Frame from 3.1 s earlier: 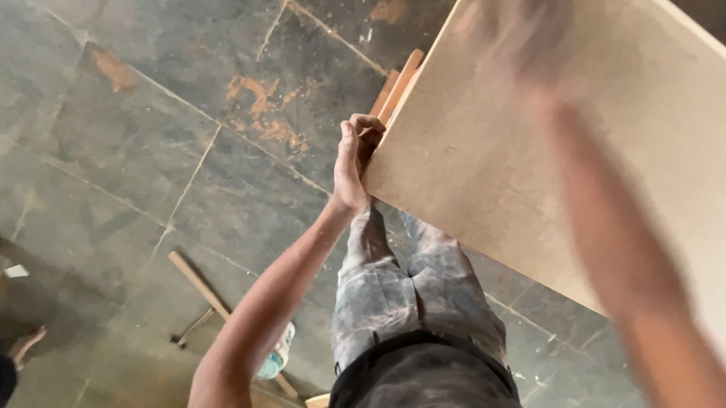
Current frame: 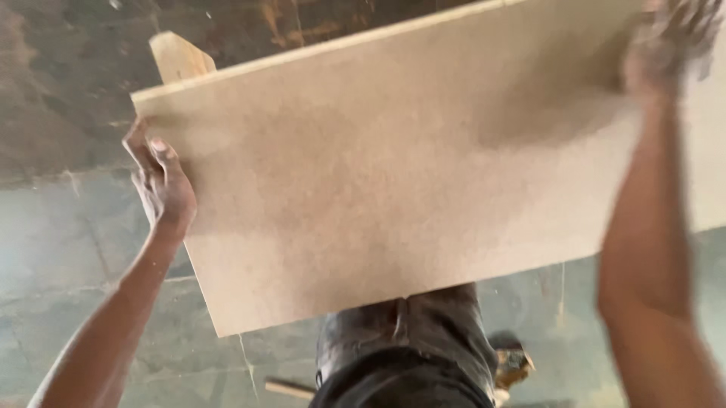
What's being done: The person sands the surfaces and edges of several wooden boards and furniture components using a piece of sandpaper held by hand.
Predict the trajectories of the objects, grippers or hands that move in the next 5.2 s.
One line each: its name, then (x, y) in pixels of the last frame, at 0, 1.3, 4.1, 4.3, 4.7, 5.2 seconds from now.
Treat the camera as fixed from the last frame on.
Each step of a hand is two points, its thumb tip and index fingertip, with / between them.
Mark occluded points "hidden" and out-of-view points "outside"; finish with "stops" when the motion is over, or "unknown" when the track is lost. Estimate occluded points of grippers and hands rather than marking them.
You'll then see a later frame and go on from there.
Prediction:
left hand: (157, 139)/(144, 120) (149, 150)/(157, 130) (447, 79)/(423, 28) (448, 70)/(420, 12) (432, 51)/(415, 3) (478, 97)/(486, 48)

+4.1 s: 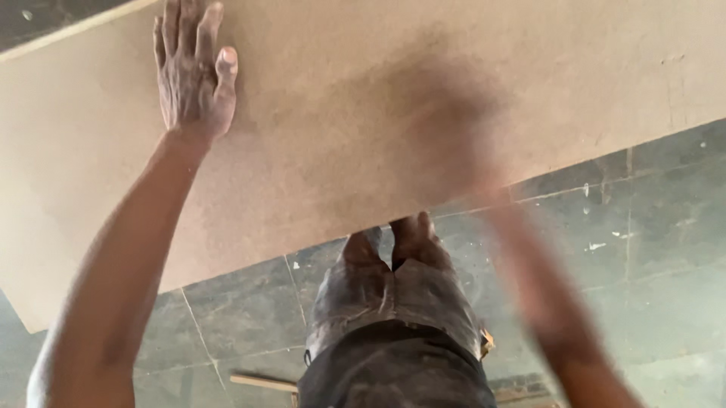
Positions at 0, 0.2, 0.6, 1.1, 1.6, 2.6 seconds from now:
dark gray folded sandpaper: hidden hidden hidden hidden (589, 89) (618, 118)
left hand: (233, 55)/(217, 3) (232, 45)/outside (225, 26)/outside (264, 71)/(256, 18) (616, 141)/(610, 91) (614, 125)/(629, 72)

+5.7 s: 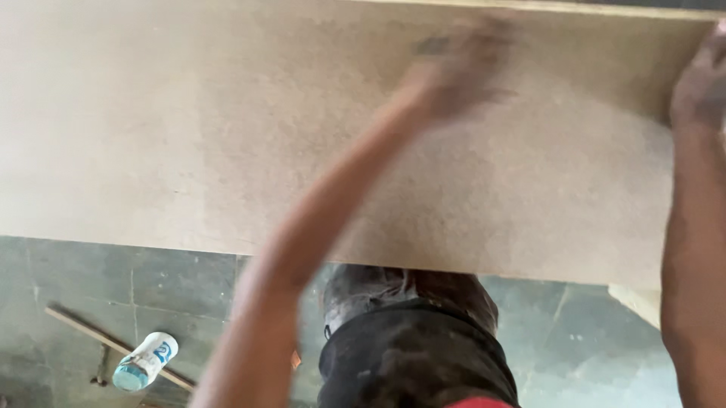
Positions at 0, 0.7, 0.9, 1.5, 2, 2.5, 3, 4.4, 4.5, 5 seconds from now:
dark gray folded sandpaper: (440, 50) (363, 27) (160, 54) (329, 26) (708, 47) (551, 41) (477, 38) (710, 166) outside (723, 199)
left hand: (513, 87)/(516, 15) (413, 59)/outside (246, 28)/outside (394, 38)/outside outside (613, 64)/outside (577, 55)/outside (688, 161)/(702, 116) (704, 179)/(717, 135) (702, 203)/(722, 157)

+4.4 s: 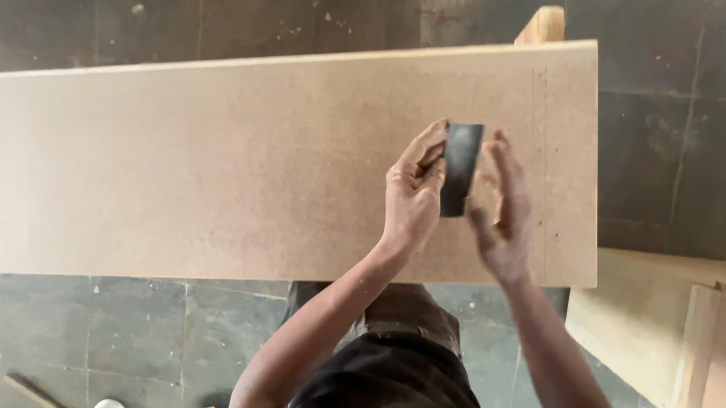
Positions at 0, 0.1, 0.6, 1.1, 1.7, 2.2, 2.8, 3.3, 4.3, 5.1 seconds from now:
dark gray folded sandpaper: (459, 169) (467, 184) (489, 197) (484, 201) (444, 221) (442, 245) (480, 236) (491, 235) (515, 258) (531, 268)
left hand: (440, 167)/(439, 130) (449, 178)/(451, 143) (459, 200)/(462, 160) (478, 221)/(472, 166) (442, 214)/(430, 182) (433, 224)/(433, 197) (466, 223)/(479, 190) (487, 210)/(499, 181) (519, 255)/(554, 215) (505, 234)/(513, 222)
right hand: (477, 190)/(508, 140) (445, 213)/(489, 159) (500, 215)/(497, 181) (478, 211)/(501, 178) (453, 225)/(459, 197) (426, 270)/(462, 227) (499, 257)/(496, 226) (503, 277)/(514, 230) (534, 248)/(532, 233) (558, 257)/(575, 225)

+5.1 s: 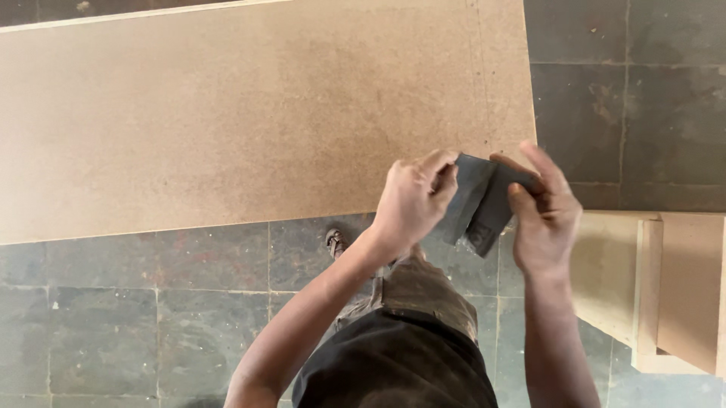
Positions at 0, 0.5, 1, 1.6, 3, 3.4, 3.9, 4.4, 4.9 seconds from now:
dark gray folded sandpaper: (482, 202) (472, 198) (470, 203) (473, 201) (462, 200) (469, 190) (458, 202) (442, 177) (436, 158)
left hand: (453, 171)/(460, 157) (472, 193)/(465, 143) (461, 194)/(467, 145) (469, 202)/(464, 145) (454, 174)/(464, 154) (462, 178)/(465, 151) (453, 184)/(446, 190) (445, 165)/(434, 161) (444, 165)/(440, 161)
right hand: (507, 187)/(519, 149) (490, 184)/(502, 162) (480, 185)/(502, 150) (481, 186)/(499, 154) (491, 181)/(484, 168) (488, 168)/(478, 175) (479, 173)/(468, 178) (453, 180)/(455, 180) (449, 184)/(444, 190)

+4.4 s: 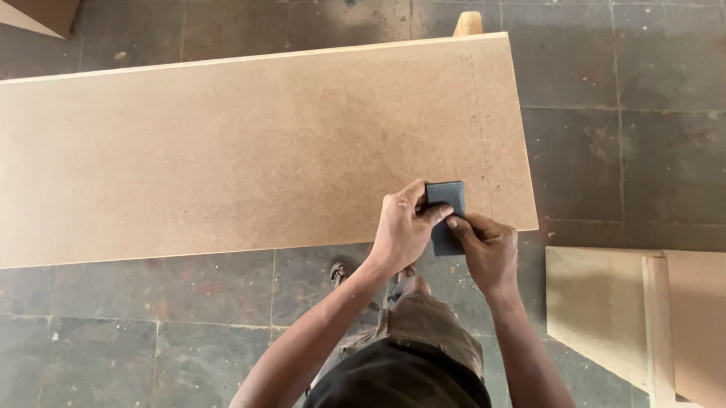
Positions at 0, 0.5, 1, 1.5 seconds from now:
dark gray folded sandpaper: (447, 216) (441, 199) (440, 226) (460, 236)
left hand: (450, 206)/(439, 202) (449, 206)/(445, 201) (443, 204)/(442, 199) (465, 213)/(462, 208)
right hand: (457, 220)/(459, 220) (453, 223)/(449, 229) (453, 239)/(455, 219) (471, 227)/(479, 202)

